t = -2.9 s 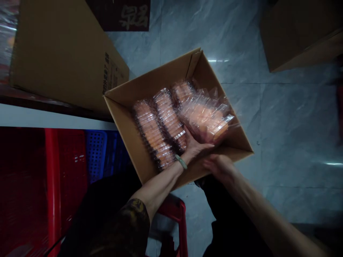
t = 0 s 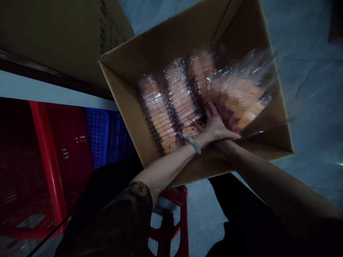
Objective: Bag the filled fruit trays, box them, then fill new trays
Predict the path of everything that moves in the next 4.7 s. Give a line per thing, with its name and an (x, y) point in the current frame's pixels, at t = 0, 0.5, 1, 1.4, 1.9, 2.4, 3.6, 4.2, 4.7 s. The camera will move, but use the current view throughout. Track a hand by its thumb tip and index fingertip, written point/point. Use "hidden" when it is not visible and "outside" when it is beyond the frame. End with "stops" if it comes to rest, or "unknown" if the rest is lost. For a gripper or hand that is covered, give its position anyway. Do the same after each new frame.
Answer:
bunch of bagged orange fruit trays: hidden (235, 116) (237, 125) (225, 126) (225, 125) (221, 125) (214, 128) stops
open cardboard box of fruit trays: (196, 96) (196, 96) (196, 96) (196, 96) (199, 107) (191, 111) (191, 104) (193, 99) (202, 99)

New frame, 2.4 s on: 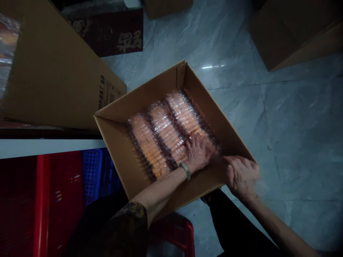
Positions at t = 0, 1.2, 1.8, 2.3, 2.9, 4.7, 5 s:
open cardboard box of fruit trays: (173, 139) (179, 130) (182, 124) (190, 123) stops
left hand: (214, 156)/(210, 142) (146, 197)/(147, 194) (102, 224)/(105, 210) outside unknown
right hand: (228, 165)/(223, 158) (218, 186)/(224, 180) (204, 167)/(206, 163) (195, 163)/(186, 147) unknown

